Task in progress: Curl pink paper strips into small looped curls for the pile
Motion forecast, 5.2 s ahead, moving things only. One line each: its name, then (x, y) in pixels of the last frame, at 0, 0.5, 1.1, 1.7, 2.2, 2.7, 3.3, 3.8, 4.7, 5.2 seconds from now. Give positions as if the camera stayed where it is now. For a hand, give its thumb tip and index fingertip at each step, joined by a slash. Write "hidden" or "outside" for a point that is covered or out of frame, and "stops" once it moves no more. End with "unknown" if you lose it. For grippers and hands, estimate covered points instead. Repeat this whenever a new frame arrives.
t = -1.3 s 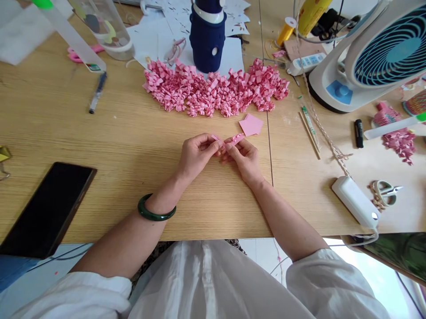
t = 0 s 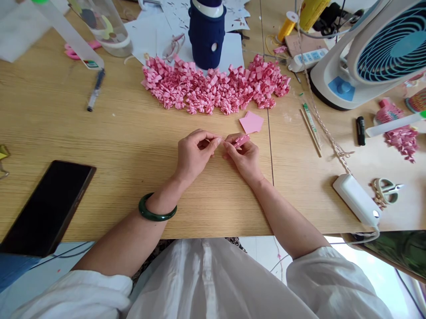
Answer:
left hand: (221, 138)/(220, 141) (228, 141)/(225, 145) (231, 142)/(228, 144) (229, 140)/(226, 144) (230, 143)/(228, 143) (231, 144)/(230, 145) (230, 145)/(227, 147) stops

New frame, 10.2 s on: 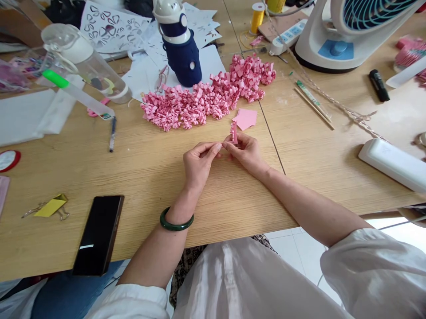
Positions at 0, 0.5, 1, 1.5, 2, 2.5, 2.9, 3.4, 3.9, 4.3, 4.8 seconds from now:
pink fringed paper strip: (234, 136) (233, 136) (231, 136) (231, 134) (227, 138) (226, 135) (229, 133) (227, 135) (227, 134) (227, 135) (224, 138)
left hand: (221, 143)/(222, 144) (220, 143)/(221, 145) (220, 142)/(219, 146) (221, 143)/(218, 147) (223, 142)/(219, 148) (214, 137)/(216, 144) (220, 141)/(222, 141) (218, 141)/(222, 142) (217, 143)/(221, 142) (217, 142)/(220, 146) (220, 144)/(216, 151)
right hand: (217, 143)/(225, 146) (218, 142)/(224, 146) (219, 140)/(223, 144) (223, 138)/(225, 145) (233, 129)/(227, 144) (229, 129)/(230, 141) (233, 130)/(231, 139) (231, 131)/(230, 140) (231, 132)/(230, 140) (230, 133)/(229, 141) (226, 134)/(226, 142)

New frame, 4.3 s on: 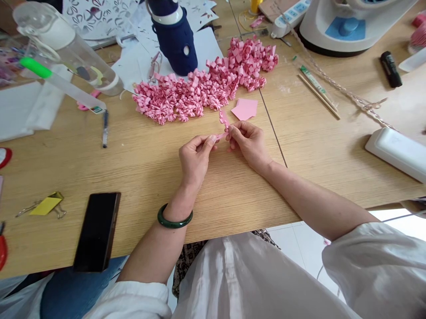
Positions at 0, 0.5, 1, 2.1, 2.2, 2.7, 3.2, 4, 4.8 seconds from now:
pink fringed paper strip: (226, 127) (223, 130) (226, 128) (227, 127) (227, 127) (228, 126) (225, 128) (225, 126) (222, 138)
left hand: (215, 135)/(218, 139) (218, 137)/(215, 144) (217, 135)/(215, 140) (221, 135)/(220, 138) (219, 134)/(219, 137) (217, 132)/(217, 139) (218, 134)/(219, 138) (222, 133)/(222, 131) (213, 127)/(214, 135)
right hand: (229, 124)/(228, 133) (224, 125)/(225, 135) (228, 124)/(228, 134) (229, 121)/(230, 132) (229, 122)/(229, 133) (231, 121)/(231, 132) (225, 125)/(228, 134) (223, 126)/(228, 132) (220, 130)/(225, 139)

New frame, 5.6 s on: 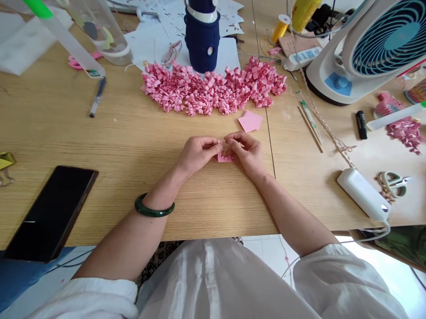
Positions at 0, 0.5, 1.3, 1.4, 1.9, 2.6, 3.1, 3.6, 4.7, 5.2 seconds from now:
pink fringed paper strip: (223, 157) (217, 160) (217, 163) (215, 161) (217, 161) (216, 160) (216, 160) (217, 160) (219, 158) (218, 153)
left hand: (230, 145)/(226, 151) (228, 143)/(226, 149) (226, 146)/(222, 154) (225, 144)/(223, 152) (229, 143)/(222, 151) (225, 143)/(222, 150) (228, 142)/(223, 150) (226, 143)/(226, 150) (225, 142)/(225, 150) (226, 139)/(225, 142)

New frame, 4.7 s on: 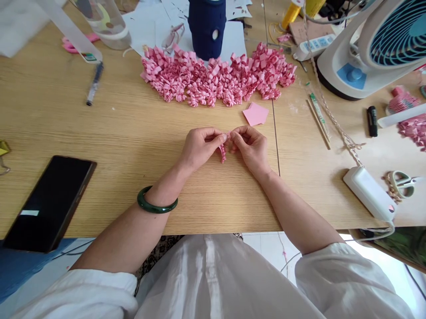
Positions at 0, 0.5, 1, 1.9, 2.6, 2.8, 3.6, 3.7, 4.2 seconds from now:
pink fringed paper strip: (222, 152) (222, 147) (223, 138) (229, 142) (238, 126) (243, 130) (244, 126) stops
left hand: (230, 135)/(229, 144) (231, 131)/(229, 135) (224, 123)/(215, 125) (225, 130)/(218, 132) (231, 129)/(222, 134) (231, 131)/(226, 135) (230, 129)/(230, 138) stops
right hand: (229, 129)/(231, 137) (236, 125)/(231, 131) (253, 117)/(244, 125) (219, 134)/(221, 140) (225, 131)/(227, 134) (230, 129)/(233, 136) stops

